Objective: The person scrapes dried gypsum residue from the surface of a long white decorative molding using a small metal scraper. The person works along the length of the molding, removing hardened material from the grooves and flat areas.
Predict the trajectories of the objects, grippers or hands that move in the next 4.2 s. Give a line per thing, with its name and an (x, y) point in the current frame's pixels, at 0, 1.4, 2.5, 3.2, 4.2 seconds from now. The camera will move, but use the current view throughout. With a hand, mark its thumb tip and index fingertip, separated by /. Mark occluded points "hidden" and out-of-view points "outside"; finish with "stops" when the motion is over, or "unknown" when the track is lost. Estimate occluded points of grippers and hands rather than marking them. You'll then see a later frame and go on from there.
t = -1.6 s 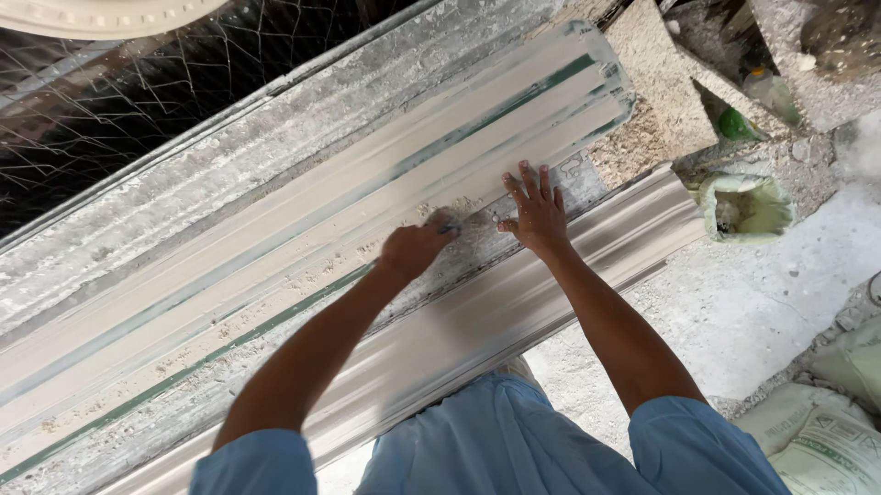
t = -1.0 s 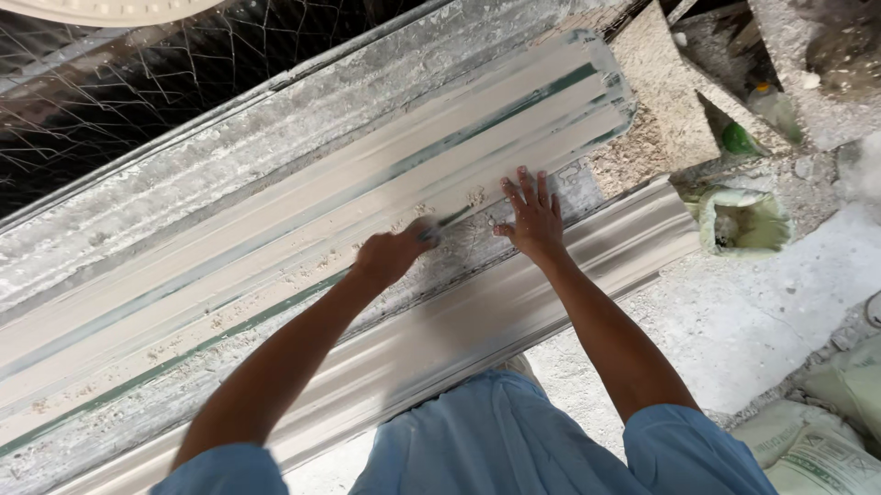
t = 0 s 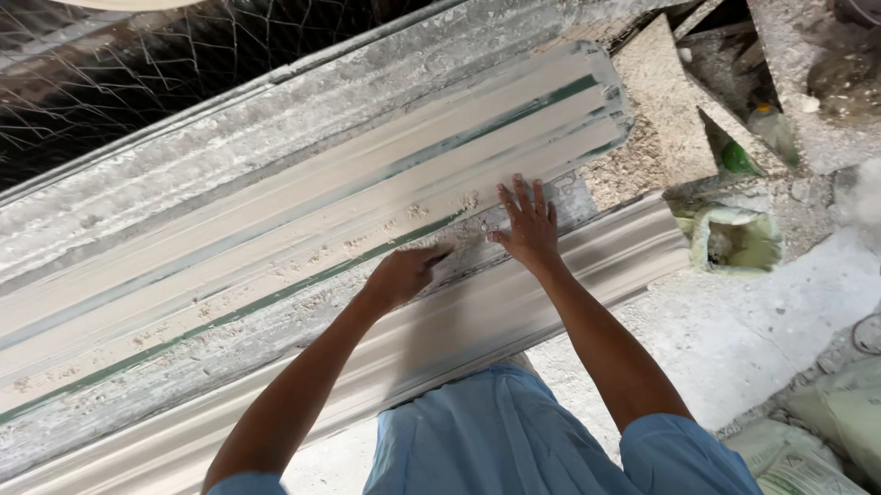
small metal scraper with purple handle: (438, 256) (455, 235) (463, 215) (474, 226) (510, 230)
left hand: (426, 273)/(438, 256) (462, 247)/(460, 235) (443, 236)/(464, 229) (459, 244)/(469, 228) (505, 252)/(520, 238)
right hand: (490, 239)/(499, 187) (519, 227)/(525, 178) (595, 179)/(606, 138) (586, 252)/(594, 228) (594, 311)/(593, 307)

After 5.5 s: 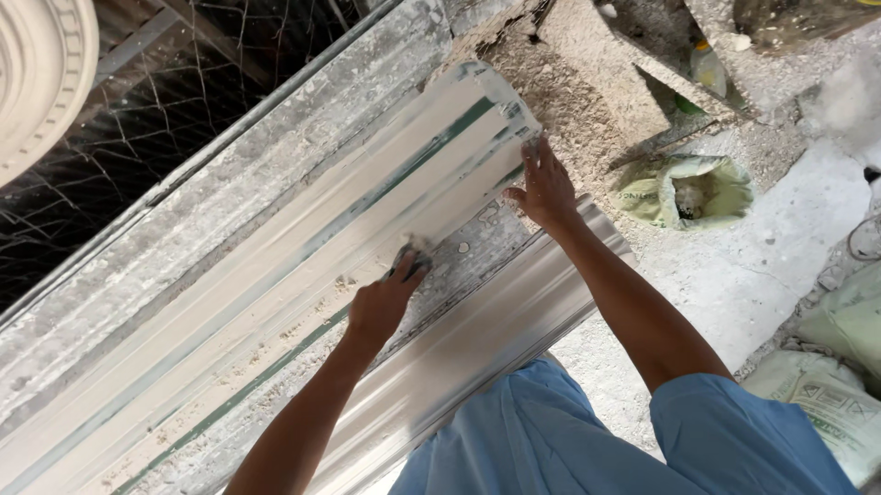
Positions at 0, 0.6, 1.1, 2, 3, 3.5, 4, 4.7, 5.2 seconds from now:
small metal scraper with purple handle: (410, 263) (400, 276) (421, 248) (407, 263) (410, 256) (480, 216) (449, 235) (478, 220) (484, 225)
left hand: (382, 304)/(409, 280) (394, 293)/(423, 272) (391, 289)/(420, 270) (406, 274)/(434, 259) (398, 274)/(440, 256) (450, 253)/(479, 237) (435, 267)/(457, 249) (459, 251)/(481, 235) (481, 243)/(507, 227)
right hand: (504, 195)/(526, 142) (513, 192)/(531, 146) (512, 191)/(532, 146) (508, 195)/(527, 150) (517, 191)/(527, 153) (526, 190)/(524, 161) (534, 188)/(524, 167) (530, 190)/(540, 147) (533, 188)/(545, 150)

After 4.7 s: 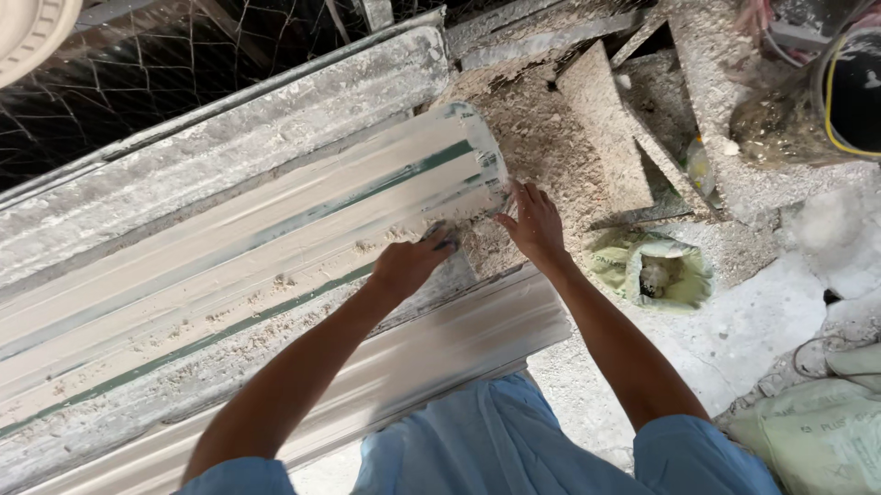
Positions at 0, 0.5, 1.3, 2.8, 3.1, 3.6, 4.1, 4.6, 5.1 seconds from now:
small metal scraper with purple handle: (442, 238) (446, 243) (457, 273) (415, 264) (455, 246) (499, 250) (487, 226) (502, 226) (518, 223)
left hand: (418, 264)/(442, 253) (440, 261)/(468, 250) (440, 293)/(457, 270) (425, 271)/(425, 264) (478, 253)/(473, 245) (495, 270)/(490, 244) (493, 256)/(494, 223) (513, 248)/(506, 220) (526, 236)/(518, 208)
right hand: (497, 219)/(514, 181) (500, 218)/(519, 184) (537, 211)/(534, 193) (573, 229)/(571, 220) (566, 220)/(563, 210) (564, 224)/(561, 215) (529, 219)/(530, 204) (526, 214)/(523, 202) (527, 210)/(515, 203)

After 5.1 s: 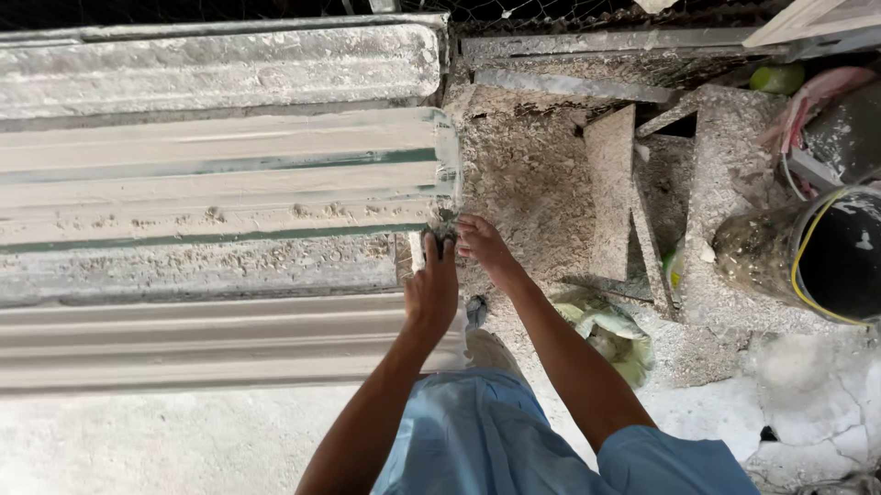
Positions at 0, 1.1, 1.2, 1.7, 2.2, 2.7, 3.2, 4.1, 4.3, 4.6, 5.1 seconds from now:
small metal scraper with purple handle: (439, 235) (455, 182) (457, 154) (450, 157) (450, 136) (454, 110) (459, 154) (466, 164) (450, 189) (450, 162) (476, 177)
left hand: (442, 251)/(446, 221) (454, 207)/(460, 183) (453, 197)/(462, 179) (449, 184)/(458, 162) (449, 148)/(452, 134) (450, 143)/(463, 133) (452, 190)/(461, 164) (454, 208)/(464, 186) (449, 189)/(462, 163) (458, 169)/(463, 156) (461, 196)/(486, 171)
right hand: (462, 227)/(458, 215) (460, 222)/(460, 216) (455, 225)/(454, 223) (446, 229)/(449, 232) (446, 228)/(452, 228) (448, 226)/(453, 226) (469, 227)/(472, 216) (511, 242)/(508, 238) (516, 244)/(513, 238) (520, 248)/(516, 241) (520, 243)/(507, 237)

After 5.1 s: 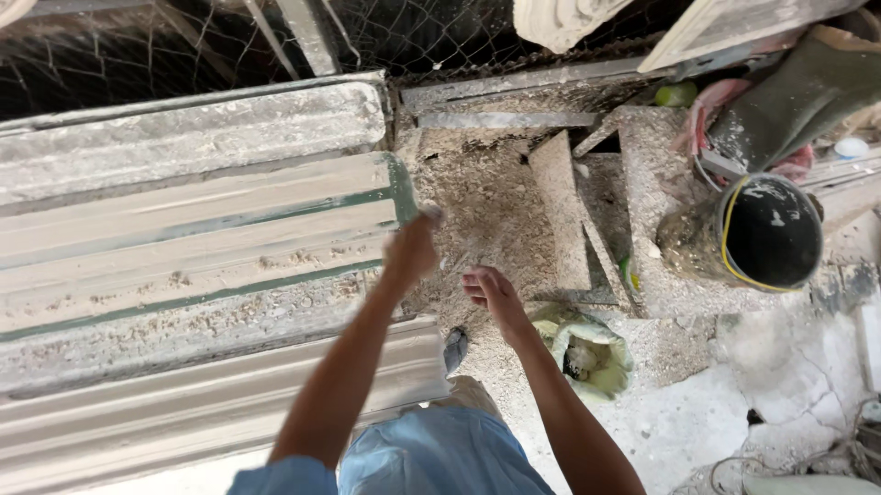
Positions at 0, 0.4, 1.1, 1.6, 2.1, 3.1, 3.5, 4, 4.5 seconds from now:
small metal scraper with purple handle: (429, 219) (454, 264) (439, 234) (435, 229) (448, 196) (190, 377) outside outside outside
left hand: (419, 238)/(438, 212) (431, 277)/(424, 258) (334, 238)/(312, 216) (335, 236)/(312, 214) (340, 240)/(317, 217) (66, 479)/(64, 456) outside outside outside
right hand: (482, 271)/(469, 268) (462, 278)/(455, 269) (448, 249)/(446, 239) (443, 243)/(442, 236) (453, 212)/(455, 218) (185, 390)/(194, 386) outside outside outside

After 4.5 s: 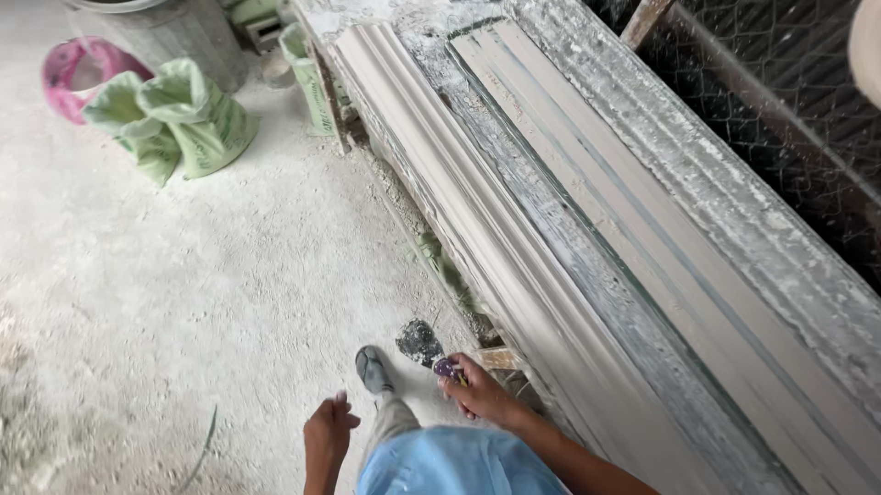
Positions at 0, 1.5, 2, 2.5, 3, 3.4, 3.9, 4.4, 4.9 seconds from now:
small metal scraper with purple handle: (435, 357) (493, 26) (491, 19) (489, 14) (488, 18) (491, 24) stops
left hand: (339, 397)/(345, 413) (482, 39)/(487, 12) (487, 41)/(486, 11) (480, 35)/(482, 7) (483, 36)/(483, 9) (483, 39)/(483, 8) (482, 32)/(486, 6) (484, 37)/(493, 11) (487, 19)/(495, 9)
right hand: (443, 386)/(444, 371) (488, 32)/(499, 29) (484, 17)/(497, 13) (485, 21)/(497, 17) (484, 22)/(496, 20) (483, 25)/(497, 21) (484, 22)/(497, 20) (483, 23)/(498, 25) (471, 51)/(472, 58)

